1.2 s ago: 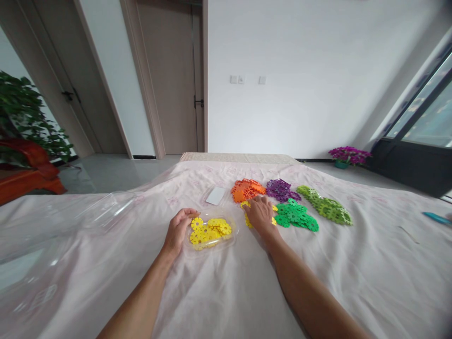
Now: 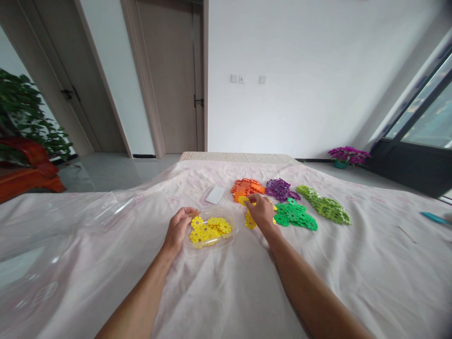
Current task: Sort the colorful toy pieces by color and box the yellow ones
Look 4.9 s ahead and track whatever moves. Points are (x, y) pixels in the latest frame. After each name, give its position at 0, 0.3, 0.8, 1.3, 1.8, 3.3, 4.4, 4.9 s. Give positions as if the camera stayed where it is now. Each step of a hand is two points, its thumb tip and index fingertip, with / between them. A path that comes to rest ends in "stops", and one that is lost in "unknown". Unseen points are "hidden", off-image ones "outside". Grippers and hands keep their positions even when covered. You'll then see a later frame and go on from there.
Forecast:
handful of yellow toy pieces: (243, 201) (221, 216) hidden hidden hidden hidden hidden hidden
handful of yellow toy pieces: hidden hidden hidden hidden hidden (253, 209) (247, 208) (217, 219)
right hand: (247, 202)/(248, 200) (232, 205)/(231, 201) (259, 226)/(249, 215) (254, 203)/(250, 204) (241, 208)/(238, 203) (258, 221)/(251, 206) (247, 203)/(247, 206) (236, 199)/(230, 198)

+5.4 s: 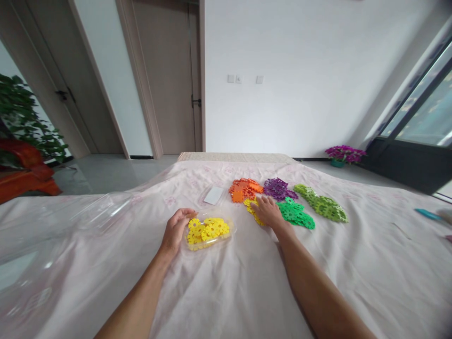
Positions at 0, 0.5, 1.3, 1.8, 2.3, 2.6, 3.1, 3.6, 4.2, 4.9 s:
handful of yellow toy pieces: hidden hidden hidden hidden (264, 212) (258, 201) hidden hidden hidden hidden
handful of yellow toy pieces: hidden hidden hidden hidden hidden hidden hidden (243, 209) (243, 199) hidden

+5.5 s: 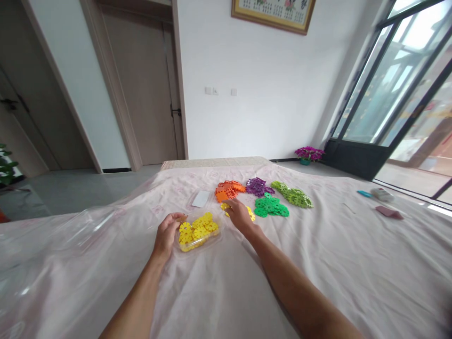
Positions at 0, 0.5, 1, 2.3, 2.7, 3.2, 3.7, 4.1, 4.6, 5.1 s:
handful of yellow toy pieces: hidden hidden hidden (226, 210) (223, 207) (209, 221) hidden hidden hidden hidden
right hand: (227, 209)/(222, 203) (232, 200)/(227, 196) (236, 210)/(238, 203) (226, 214)/(227, 212) (228, 214)/(227, 216) (216, 206)/(210, 206) (226, 216)/(226, 217) (222, 214)/(223, 212) (225, 206)/(223, 208) (218, 205)/(213, 204)

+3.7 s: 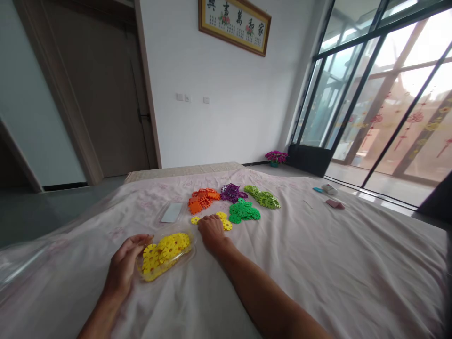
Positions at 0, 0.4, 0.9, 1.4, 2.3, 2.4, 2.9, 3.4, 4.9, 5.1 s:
handful of yellow toy pieces: hidden hidden hidden hidden (220, 215) (220, 214) (191, 216) hidden hidden hidden
right hand: (200, 227)/(200, 229) (195, 227)/(197, 224) (198, 217)/(197, 220) (189, 218)/(184, 217) (221, 216)/(222, 210) (221, 216)/(221, 209) (193, 217)/(192, 211) (221, 216)/(219, 210) (218, 222)/(220, 220) (218, 221)/(220, 217)

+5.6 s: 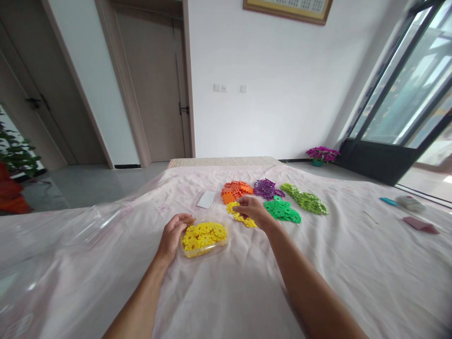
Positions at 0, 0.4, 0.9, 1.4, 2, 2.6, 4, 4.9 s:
handful of yellow toy pieces: hidden (241, 218) (240, 216) (239, 209) hidden hidden hidden hidden
handful of yellow toy pieces: hidden hidden hidden hidden hidden (248, 217) (219, 213) hidden
right hand: (233, 209)/(237, 208) (240, 215)/(238, 209) (239, 218)/(238, 217) (240, 207)/(243, 214) (224, 210)/(220, 211) (250, 224)/(249, 213) (222, 214)/(216, 214) (252, 228)/(250, 217)

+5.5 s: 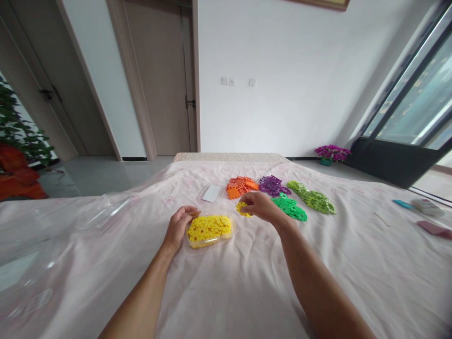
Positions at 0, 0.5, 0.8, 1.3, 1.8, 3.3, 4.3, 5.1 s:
clear plastic lid with label: (210, 193) (210, 193) (210, 193) (210, 193) (210, 193) (195, 178) (214, 223) (212, 223)
left hand: (195, 216)/(196, 211) (194, 216)/(196, 211) (194, 216)/(195, 210) (194, 216)/(195, 211) (194, 216)/(195, 211) (184, 188)/(183, 192) (191, 233)/(182, 244) (191, 227)/(187, 239)
right hand: (243, 212)/(241, 210) (241, 211)/(236, 209) (248, 215)/(247, 208) (248, 215)/(248, 209) (231, 205)/(229, 204) (235, 210)/(230, 208) (230, 204)/(223, 205) (227, 205)/(224, 211)

